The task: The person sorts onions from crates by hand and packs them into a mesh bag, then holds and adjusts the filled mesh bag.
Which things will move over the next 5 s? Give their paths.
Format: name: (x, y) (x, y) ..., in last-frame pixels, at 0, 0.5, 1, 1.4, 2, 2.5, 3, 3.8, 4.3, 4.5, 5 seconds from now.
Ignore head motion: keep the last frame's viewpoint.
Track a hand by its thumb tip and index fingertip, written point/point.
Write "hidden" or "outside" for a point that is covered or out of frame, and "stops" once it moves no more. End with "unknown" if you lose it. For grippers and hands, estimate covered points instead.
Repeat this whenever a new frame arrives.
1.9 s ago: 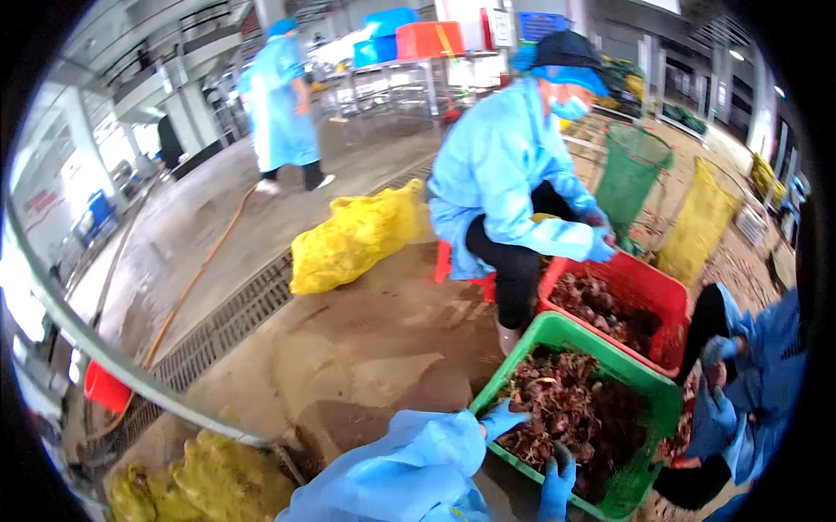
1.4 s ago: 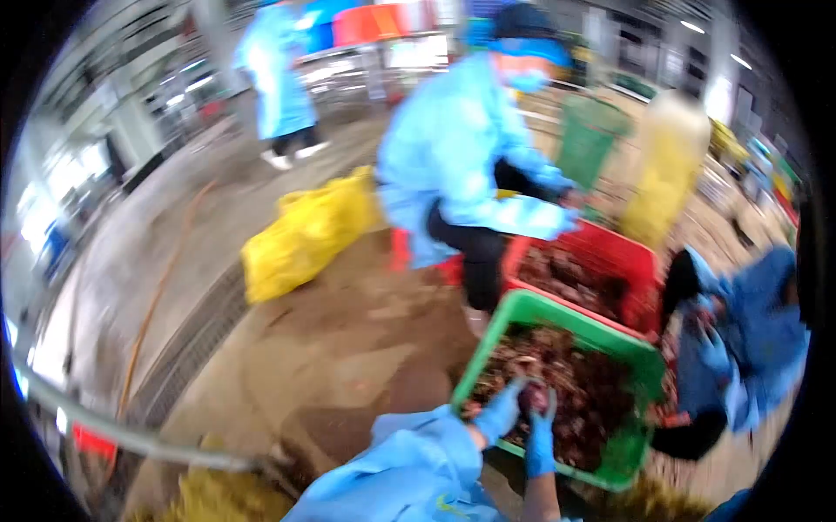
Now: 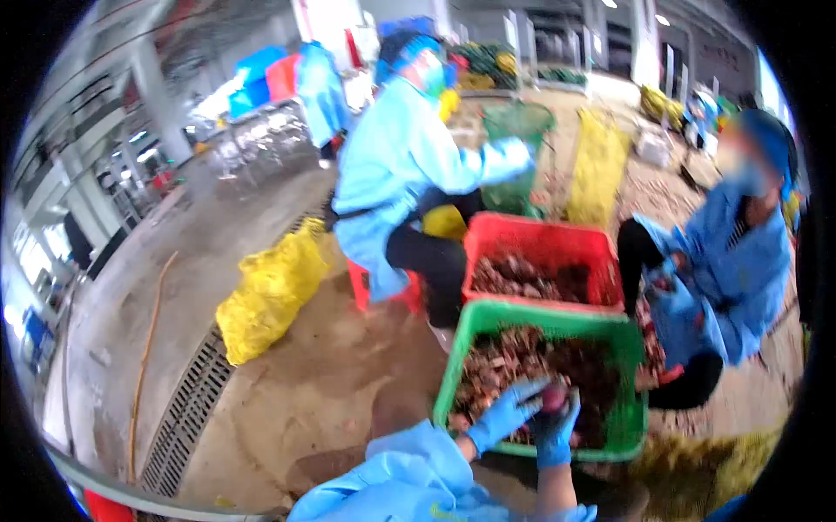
red onion: (553, 395) (573, 400) hidden hidden hidden hidden hidden hidden hidden hidden hidden
pinkish red onion: hidden hidden hidden hidden (481, 403) (489, 397) (510, 401) (548, 398) (750, 445) hidden hidden
left hand: (542, 404)/(546, 381) (504, 385)/(504, 368) (479, 411)/(479, 398) (474, 422)/(465, 401) (468, 429)/(463, 418) (489, 407)/(495, 393) (491, 385)/(517, 395) (527, 376)/(545, 401) (501, 405)/(498, 403) (508, 405)/(497, 402) (498, 426)/(500, 402)
right hand: (576, 388)/(557, 375) (596, 401)/(582, 381) unknown

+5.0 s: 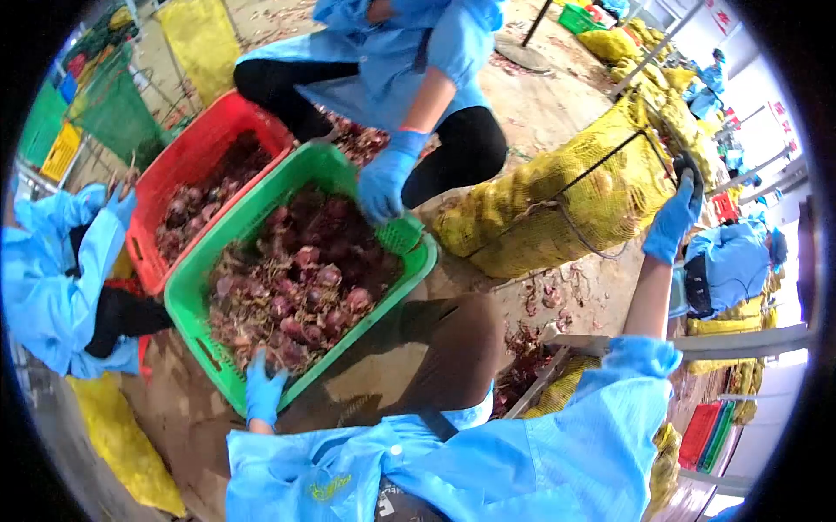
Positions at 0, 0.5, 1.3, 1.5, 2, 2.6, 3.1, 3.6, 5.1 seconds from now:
dark purple onion: hidden hidden (250, 314) (250, 314) (257, 318) (234, 383) (230, 387) (223, 406) hidden
left hand: (285, 371)/(263, 350) (299, 375)/(263, 332) (254, 293)/(229, 275) (255, 310)/(247, 299) (293, 338)/(267, 307) (270, 391)/(245, 339) (269, 368)/(226, 341) (286, 393)/(218, 343) (298, 372)/(290, 371)
right hand: (688, 172)/(685, 157) (357, 314)/(344, 283) (318, 300)/(311, 303) (311, 273)/(303, 285) (315, 279)/(309, 272) (274, 344)/(259, 344) (258, 345)/(240, 330) (269, 355)/(244, 342) (362, 290)/(357, 278)

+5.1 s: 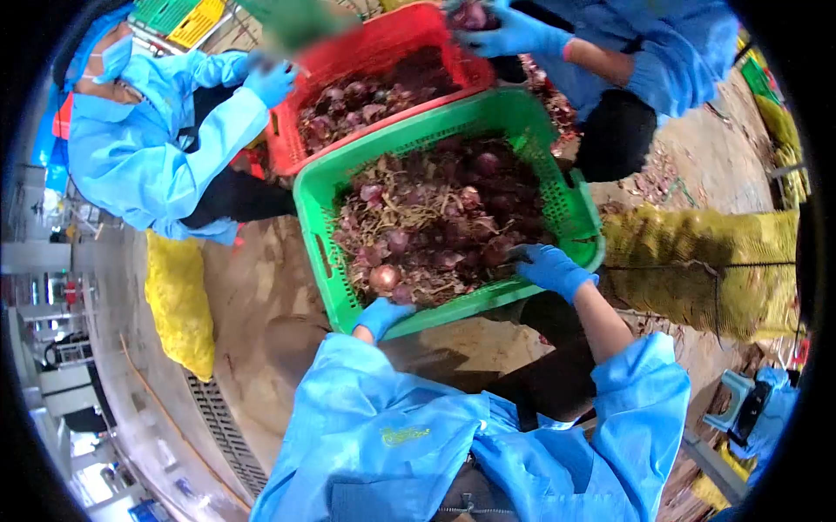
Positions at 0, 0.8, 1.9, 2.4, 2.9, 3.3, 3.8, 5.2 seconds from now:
red onion: hidden (500, 232) (469, 205) hidden hidden hidden hidden hidden
dark red onion: hidden hidden hidden hidden hidden (460, 227) (413, 286) hidden
left hand: (413, 309)/(402, 303) (440, 196)/(440, 190) (397, 233)/(390, 213) (402, 258)/(364, 238) (406, 263)/(371, 239) (396, 257)/(367, 240) (405, 286)/(412, 263) (414, 290)/(401, 265)
right hand: (523, 263)/(520, 248) (429, 276)/(433, 279) (461, 219)/(472, 199) (482, 191)/(491, 176) (476, 185)/(478, 180) (481, 201)/(456, 203) (441, 253)/(411, 246) (523, 200)/(526, 202)

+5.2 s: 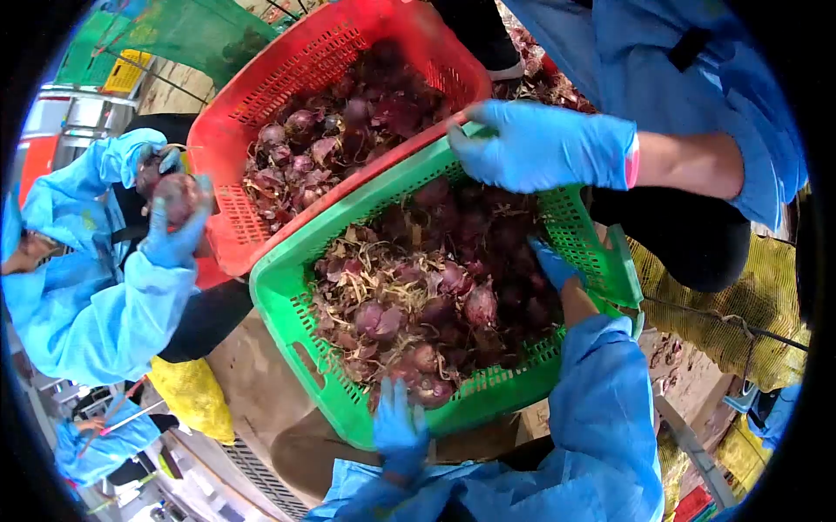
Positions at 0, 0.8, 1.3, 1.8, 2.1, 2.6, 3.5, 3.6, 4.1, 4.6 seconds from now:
large red onion: (479, 305) (479, 305) (479, 305) (433, 286) (357, 440) hidden hidden hidden hidden hidden
left hand: (419, 407)/(399, 382) (420, 405)/(402, 382) (416, 406)/(402, 382) (417, 409)/(402, 383) (414, 413)/(393, 389) (423, 499)/(383, 447) outside outside (391, 441)/(361, 427) (409, 417)/(384, 398)
right hand: (536, 241)/(538, 236) (531, 245)/(535, 246) (487, 285)/(488, 274) (467, 244)/(454, 255) (473, 270)/(449, 267) (456, 408)/(421, 383) outside/(451, 500) outside unknown

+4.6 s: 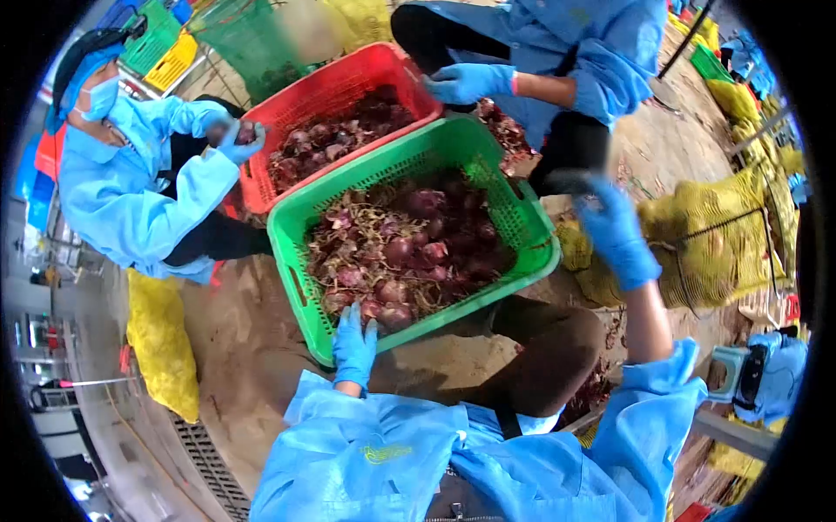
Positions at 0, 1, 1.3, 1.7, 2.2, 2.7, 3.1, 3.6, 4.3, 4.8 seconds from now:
red onion with papery skin: hidden hidden (434, 235) (379, 276) (332, 313) (345, 319) (346, 317) (338, 321) (356, 312) (402, 314)
left hand: (373, 324)/(354, 305) (362, 314)/(354, 299) (361, 313)/(350, 299) (352, 311)/(328, 290) (343, 319)/(331, 301) (338, 324)/(327, 291) (341, 323)/(337, 292) (342, 336)/(329, 292) (355, 328)/(348, 299) (371, 317)/(384, 282)
right hand: (586, 201)/(579, 182) (462, 219)/(473, 213) (454, 215)/(429, 222) (402, 261)/(379, 260) (344, 320)/(345, 293) (356, 326)/(350, 284) (356, 320)/(354, 271) (362, 330)/(352, 279) (365, 323)/(369, 284) (420, 307)/(411, 279)

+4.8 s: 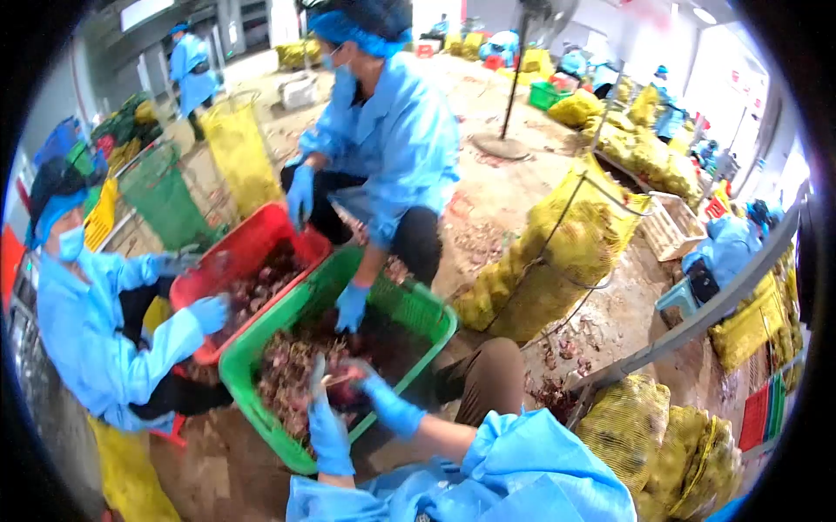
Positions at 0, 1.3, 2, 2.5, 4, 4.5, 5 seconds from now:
large red onion: hidden hidden hidden hidden (323, 394) (300, 402) (349, 349)
left hand: (321, 385)/(322, 363) (319, 419)/(299, 411) (331, 426)/(327, 430) (333, 426)/(332, 430) (316, 399)/(305, 379) (290, 413)/(275, 384) (288, 378)/(284, 364)
right hand: (355, 379)/(343, 365) (604, 168)/(608, 162) (386, 367)/(384, 361) (360, 316)/(363, 312) (328, 370)/(317, 370) (317, 423)/(302, 370) (382, 335)/(353, 327)

